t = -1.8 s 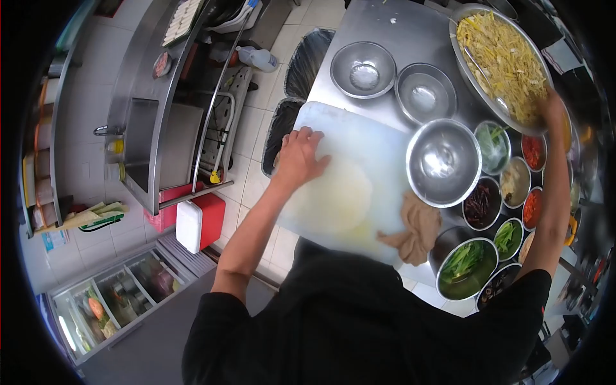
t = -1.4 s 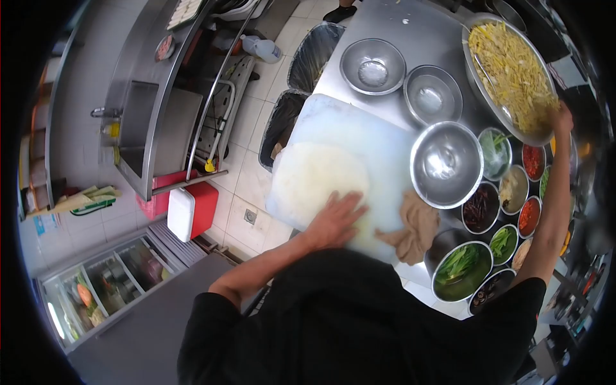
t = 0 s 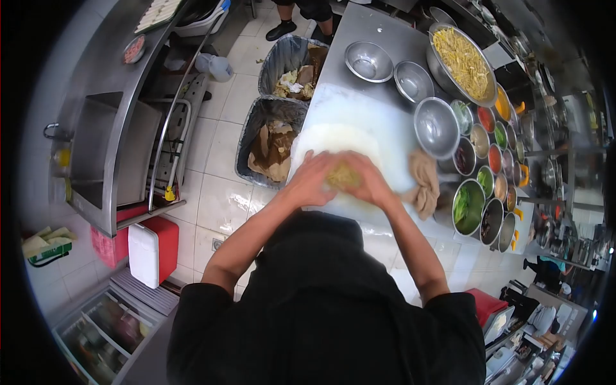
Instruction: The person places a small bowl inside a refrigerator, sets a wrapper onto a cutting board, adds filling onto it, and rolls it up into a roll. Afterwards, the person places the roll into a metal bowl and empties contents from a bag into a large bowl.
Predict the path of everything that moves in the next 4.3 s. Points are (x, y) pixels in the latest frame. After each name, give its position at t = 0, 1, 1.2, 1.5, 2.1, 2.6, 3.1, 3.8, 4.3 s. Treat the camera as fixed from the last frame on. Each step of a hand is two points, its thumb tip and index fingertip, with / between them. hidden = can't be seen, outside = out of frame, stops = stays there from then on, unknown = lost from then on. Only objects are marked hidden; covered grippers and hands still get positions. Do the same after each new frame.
left hand: (333, 190)/(338, 154) (337, 186)/(339, 169) (334, 193)/(337, 175) (344, 192)/(341, 161) (340, 191)/(341, 170) (333, 176)/(330, 165) (332, 190)/(328, 165) (316, 193)/(315, 170) (317, 183)/(318, 178)
right hand: (346, 188)/(343, 156) (359, 185)/(357, 171) (354, 188)/(351, 176) (353, 189)/(352, 164) (355, 189)/(350, 171) (370, 165)/(363, 160) (361, 185)/(357, 162) (370, 192)/(363, 167) (370, 179)/(360, 169)

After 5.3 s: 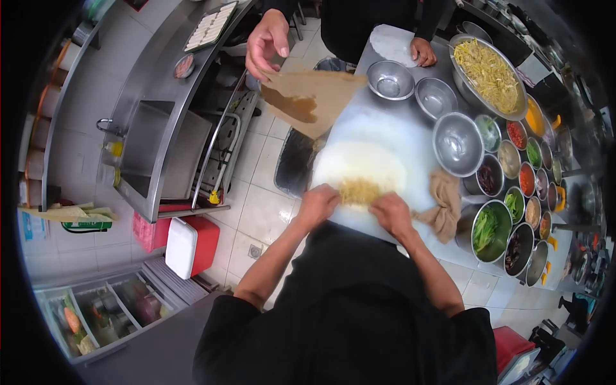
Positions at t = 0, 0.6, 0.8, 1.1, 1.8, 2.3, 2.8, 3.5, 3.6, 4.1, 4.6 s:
left hand: (337, 199)/(336, 195) (331, 204)/(329, 199) (335, 219)/(335, 210) (338, 216)/(338, 207) (336, 195)/(336, 193) (351, 208)/(355, 189) (350, 201)/(354, 182) (354, 204)/(354, 190) (353, 202)/(354, 189) (354, 192)/(355, 186) (355, 195)/(358, 180)
right hand: (374, 209)/(375, 206) (382, 220)/(381, 212) (383, 218)/(380, 214) (381, 212)/(380, 209) (381, 198)/(382, 195) (381, 193)/(382, 191) (363, 201)/(364, 179) (363, 203)/(361, 189) (363, 201)/(361, 189) (364, 191)/(364, 189) (365, 186)/(364, 184)

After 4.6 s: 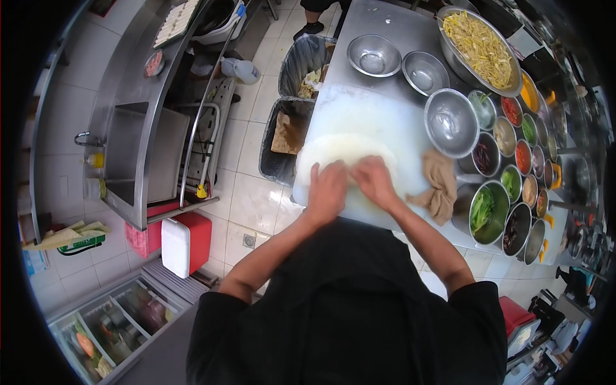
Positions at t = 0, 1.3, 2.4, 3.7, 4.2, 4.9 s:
thin round pale wrapper: (346, 158) (349, 160) (347, 159) (357, 159) stops
left hand: (344, 184)/(346, 167) (353, 184)/(353, 167) (351, 184)/(357, 168) stops
right hand: (354, 172)/(353, 170) (378, 175)/(384, 187) (406, 74)/(416, 80) (405, 149)/(408, 144) (372, 203)/(383, 180) (368, 209)/(378, 180)

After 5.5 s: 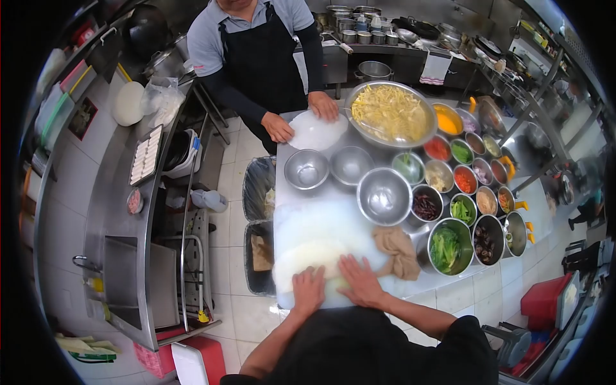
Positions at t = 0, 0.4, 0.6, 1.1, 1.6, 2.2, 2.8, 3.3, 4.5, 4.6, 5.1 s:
right hand: (339, 289)/(343, 263) (337, 288)/(338, 264) (337, 288)/(338, 264) (335, 177)/(351, 179) (328, 173)/(346, 175) (295, 254)/(298, 234) (276, 317)/(276, 285) (293, 298)/(292, 276) (344, 269)/(356, 263) (343, 269)/(355, 264) (340, 266)/(344, 262)

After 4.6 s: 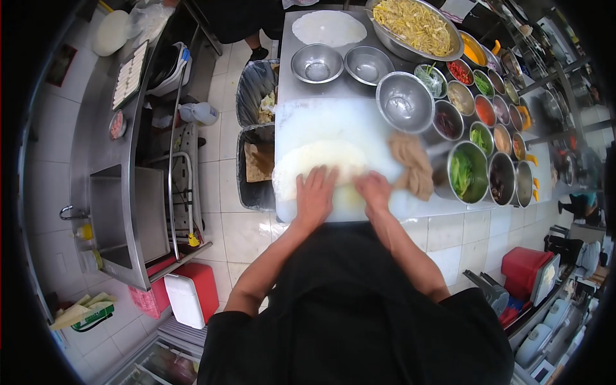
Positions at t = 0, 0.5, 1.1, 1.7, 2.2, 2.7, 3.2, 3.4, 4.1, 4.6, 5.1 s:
thin round pale wrapper: (321, 166) (315, 166) (310, 167) (311, 166) (308, 170) (308, 170) (309, 170) (310, 171) (318, 166) stops
left hand: (330, 188)/(333, 168) (329, 189)/(334, 170) (329, 186)/(323, 165) (328, 187)/(323, 165) (277, 193)/(274, 195) (291, 193)/(276, 196) (289, 200)/(289, 214) (288, 195)/(291, 205) (306, 190)/(301, 187) (324, 195)/(317, 178) (325, 195)/(320, 177)
right hand: (354, 176)/(367, 173) (352, 173)/(356, 169) (336, 185)/(333, 170) (334, 197)/(331, 170) (335, 196)/(330, 171) (333, 192)/(328, 171) stops

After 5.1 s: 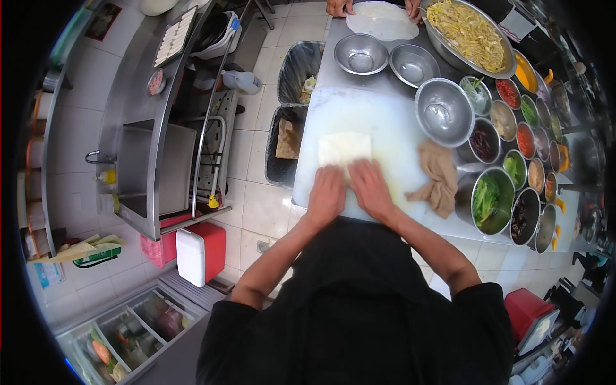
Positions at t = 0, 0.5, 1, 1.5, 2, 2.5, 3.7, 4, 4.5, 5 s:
left hand: (343, 188)/(342, 169) (340, 186)/(342, 170) (340, 185)/(342, 166) (340, 172)/(342, 163) (341, 157)/(338, 157) (341, 156)/(337, 154) (343, 166)/(343, 150) (344, 171)/(343, 155) (345, 172)/(343, 152) (342, 168)/(343, 150)
right hand: (352, 185)/(351, 166) (352, 186)/(350, 168) (352, 182)/(349, 167) (351, 172)/(350, 163) (352, 157)/(351, 157) (352, 156)/(351, 153) (350, 163)/(349, 158) (351, 163)/(350, 154) (354, 167)/(349, 154) (353, 162)/(349, 154)

